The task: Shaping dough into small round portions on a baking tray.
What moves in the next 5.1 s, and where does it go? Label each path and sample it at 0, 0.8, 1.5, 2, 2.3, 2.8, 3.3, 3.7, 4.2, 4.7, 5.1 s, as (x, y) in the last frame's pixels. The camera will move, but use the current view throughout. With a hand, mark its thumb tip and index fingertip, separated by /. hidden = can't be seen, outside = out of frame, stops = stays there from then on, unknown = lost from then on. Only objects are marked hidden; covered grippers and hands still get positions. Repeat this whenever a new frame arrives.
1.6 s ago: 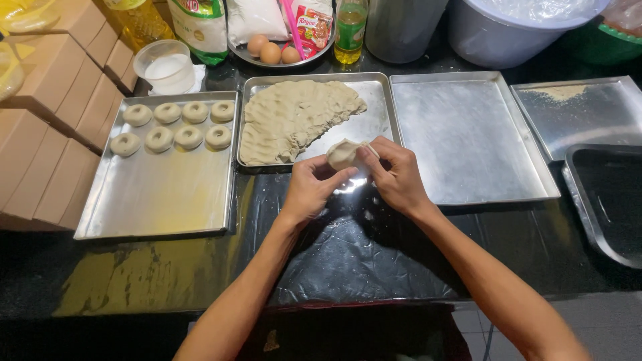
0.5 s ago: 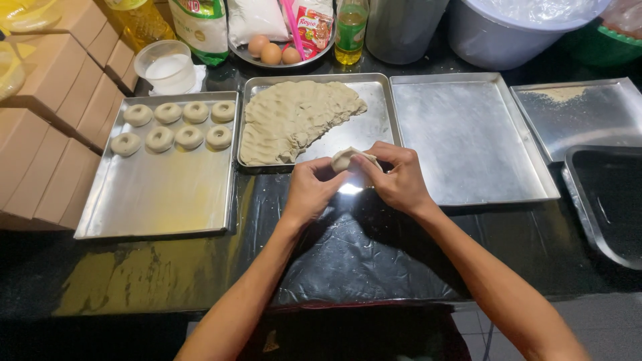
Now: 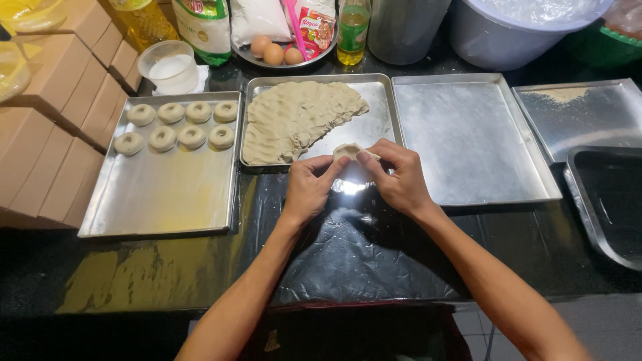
small piece of beige dough: (350, 153) (347, 161) (347, 166) (351, 173) (350, 169) (353, 157) (344, 157) (341, 155) (341, 158) (346, 156) (342, 162)
left hand: (347, 160)/(350, 161) (339, 158)/(339, 157) (347, 171)/(347, 163) (348, 166)/(349, 156) (337, 155)/(338, 152) (346, 164)/(348, 161) (340, 159)/(341, 148) (343, 165)/(344, 152) (343, 160)/(342, 158) (346, 163)/(347, 159) (346, 159)/(345, 152)
right hand: (361, 157)/(359, 160) (348, 172)/(347, 151) (356, 178)/(353, 173) (350, 179)/(347, 177) (344, 189)/(344, 178) (352, 173)/(346, 156) (350, 175)/(357, 189) (352, 170)/(358, 190) (352, 170)/(357, 180) (355, 161)/(367, 167) (362, 158)/(354, 149)

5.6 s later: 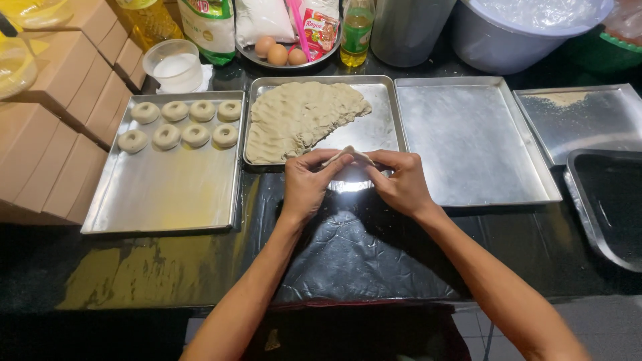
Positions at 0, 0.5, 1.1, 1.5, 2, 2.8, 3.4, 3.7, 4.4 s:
small piece of beige dough: (349, 162) (349, 167) (320, 171) (304, 151) (286, 154) (286, 161) (291, 153) (323, 148) (330, 163)
left hand: (347, 159)/(348, 150) (343, 157)/(346, 148) (272, 131)/(335, 141) (255, 119)/(310, 127) (243, 135)/(285, 130) (246, 141)/(289, 134) (237, 136)/(294, 127) (272, 125)/(327, 118) (283, 134)/(336, 125)
right hand: (366, 166)/(359, 154) (358, 165)/(354, 152) (326, 149)/(326, 136) (272, 104)/(273, 98) (166, 90)/(155, 56) (160, 62)/(160, 58) (259, 6)/(241, 22) (344, 139)/(334, 127) (329, 189)/(332, 138)

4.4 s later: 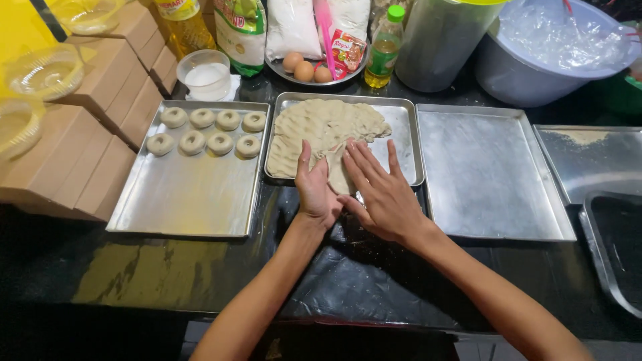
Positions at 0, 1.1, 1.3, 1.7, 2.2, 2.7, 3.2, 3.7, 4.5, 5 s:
small piece of beige dough: (343, 173) (340, 184) (347, 181) (339, 173) (329, 174) (316, 170) (331, 175) (338, 179) stops
left hand: (300, 144)/(352, 137) (304, 153)/(360, 152) (300, 151)/(362, 158) (290, 149)/(346, 147) (287, 150)/(337, 146) (274, 151)/(319, 141) (292, 154)/(334, 145) (303, 157)/(342, 149) (295, 153)/(346, 149) (296, 155)/(344, 150)
right hand: (341, 198)/(347, 149) (329, 202)/(344, 151) (325, 215)/(335, 161) (324, 235)/(322, 183) (326, 236)/(326, 191) (331, 223)/(326, 180) (343, 201)/(350, 152) (335, 210)/(345, 157) (332, 227)/(328, 179) (344, 208)/(350, 156)

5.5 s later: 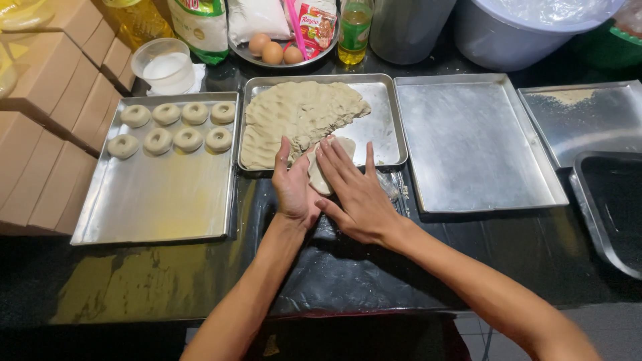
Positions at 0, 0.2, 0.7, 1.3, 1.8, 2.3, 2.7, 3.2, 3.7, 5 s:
small piece of beige dough: (327, 164) (324, 160) (313, 157) (309, 178) (318, 168) (324, 170) (332, 161) (334, 158) (340, 161) (312, 179)
left hand: (280, 140)/(333, 133) (272, 140)/(326, 131) (261, 141)/(315, 126) (278, 142)/(297, 170) (289, 140)/(318, 164) (337, 163)/(338, 146) (344, 158)/(351, 153) (342, 156)/(350, 155) (327, 147)/(347, 154) (306, 142)/(318, 180)
right hand: (316, 201)/(320, 149) (311, 217)/(308, 166) (318, 220)/(308, 187) (347, 174)/(345, 152) (336, 177)/(337, 160) (335, 179)/(334, 167) (350, 164)/(345, 158) (364, 165)/(358, 143) (343, 179)/(339, 143) (367, 157)/(352, 141)

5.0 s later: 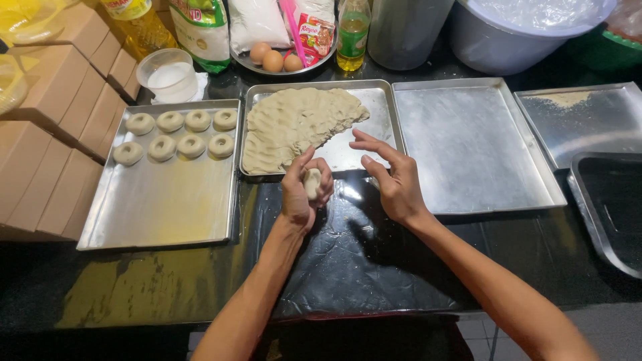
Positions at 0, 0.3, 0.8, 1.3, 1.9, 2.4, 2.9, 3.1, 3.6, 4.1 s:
small piece of beige dough: (312, 183) (307, 180) (320, 181) (308, 183) (322, 182) (317, 182) (321, 186) (345, 176) (356, 171) (362, 170)
left hand: (306, 148)/(318, 184) (300, 148)/(305, 188) (336, 159)/(347, 157) (325, 150)/(319, 187) (333, 160)/(343, 161) (335, 154)/(345, 165) (305, 149)/(335, 173) (311, 149)/(348, 147) (315, 152)/(333, 144) (306, 145)/(331, 145)
right hand: (365, 161)/(351, 146) (363, 163)/(350, 147) (377, 154)/(362, 144) (376, 154)/(361, 145) (377, 154)/(363, 144) (375, 153)/(362, 146) (354, 173)/(346, 156) (341, 192)/(334, 151) (346, 180)/(345, 151) (351, 175)/(347, 162)

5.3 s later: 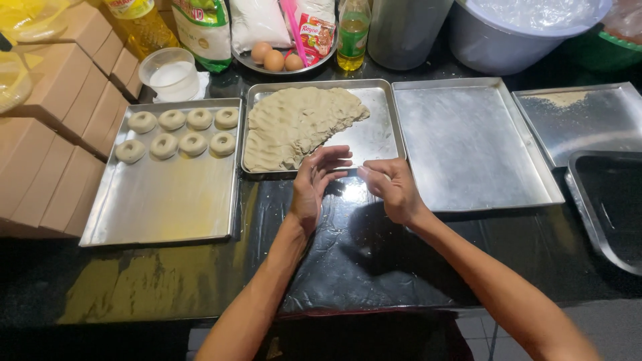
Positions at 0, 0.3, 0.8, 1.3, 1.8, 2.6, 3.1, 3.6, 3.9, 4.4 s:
small piece of beige dough: (382, 180) (343, 177) (343, 174) (340, 183) (337, 185) (314, 183) (353, 181) (393, 177) (382, 179) (353, 187)
left hand: (315, 150)/(345, 150) (315, 149)/(341, 144) (323, 153)/(345, 150) (336, 154)/(347, 186) (339, 165)/(355, 156) (296, 145)/(316, 189) (308, 153)/(353, 152) (319, 149)/(355, 152) (319, 150)/(351, 152) (313, 150)/(342, 148)
right hand: (365, 171)/(382, 191) (338, 200)/(325, 154) (349, 188)/(340, 166) (338, 199)/(329, 153) (361, 163)/(355, 132) (354, 172)/(345, 147) (341, 194)/(338, 150) (365, 160)/(369, 164) (361, 161)/(360, 165) (347, 180)/(333, 168)

